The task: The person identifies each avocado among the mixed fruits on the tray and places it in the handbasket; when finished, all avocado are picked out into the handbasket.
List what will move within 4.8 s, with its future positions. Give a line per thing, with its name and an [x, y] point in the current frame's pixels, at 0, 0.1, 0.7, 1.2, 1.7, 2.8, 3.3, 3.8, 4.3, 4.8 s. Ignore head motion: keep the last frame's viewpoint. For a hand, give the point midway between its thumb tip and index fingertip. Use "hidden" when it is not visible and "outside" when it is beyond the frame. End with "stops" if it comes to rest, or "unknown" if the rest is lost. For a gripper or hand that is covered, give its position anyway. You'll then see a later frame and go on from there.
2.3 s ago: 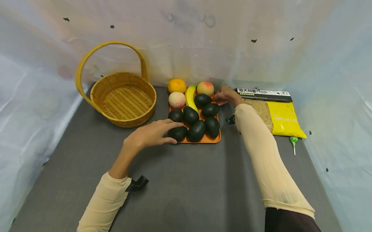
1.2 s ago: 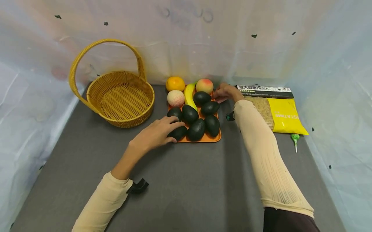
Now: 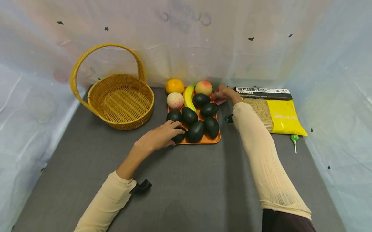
dark green avocado: [178, 135] [178, 134] [178, 134] [173, 125] [156, 109] [115, 93] [111, 95] [110, 98] stops
left hand: [178, 140] [177, 140] [176, 139] [173, 129] [155, 111] [115, 93] [110, 93] [105, 100] [104, 98] [107, 101]

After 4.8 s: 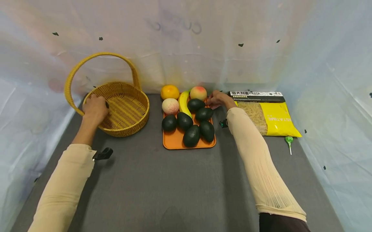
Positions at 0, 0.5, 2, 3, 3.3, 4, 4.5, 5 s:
dark green avocado: [170, 123] [170, 123] [170, 123] [171, 122] [171, 122] [172, 122] [172, 120] [169, 112]
dark green avocado: [185, 121] [185, 121] [185, 121] [185, 121] [185, 121] [185, 121] [183, 121] [172, 126]
left hand: [103, 107] [105, 106] [144, 100] [171, 118] [173, 120] [175, 122] [173, 120] [172, 111]

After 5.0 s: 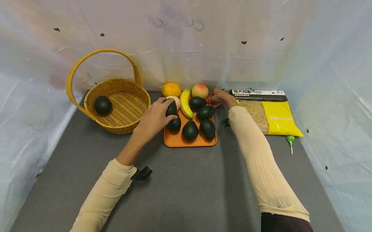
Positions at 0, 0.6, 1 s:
dark green avocado: [171, 110] [165, 98] [155, 90]
left hand: [173, 109] [167, 98] [157, 89]

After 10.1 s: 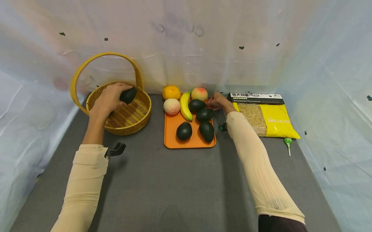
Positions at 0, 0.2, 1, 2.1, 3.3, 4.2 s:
dark green avocado: [128, 95] [126, 97] [126, 101] [125, 99] stops
left hand: [126, 95] [124, 98] [123, 100] [126, 95] [178, 118] [188, 132]

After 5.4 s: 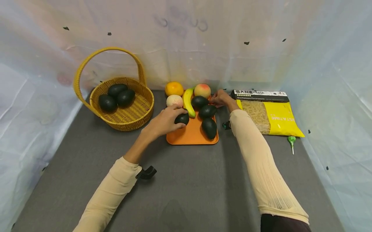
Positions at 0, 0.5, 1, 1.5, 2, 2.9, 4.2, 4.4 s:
dark green avocado: [181, 119] [166, 106] [143, 97] [123, 104] [119, 111] [119, 115] [116, 116] [116, 116]
left hand: [184, 119] [167, 105] [143, 96] [123, 102] [120, 110] [119, 115] [179, 107] [190, 114]

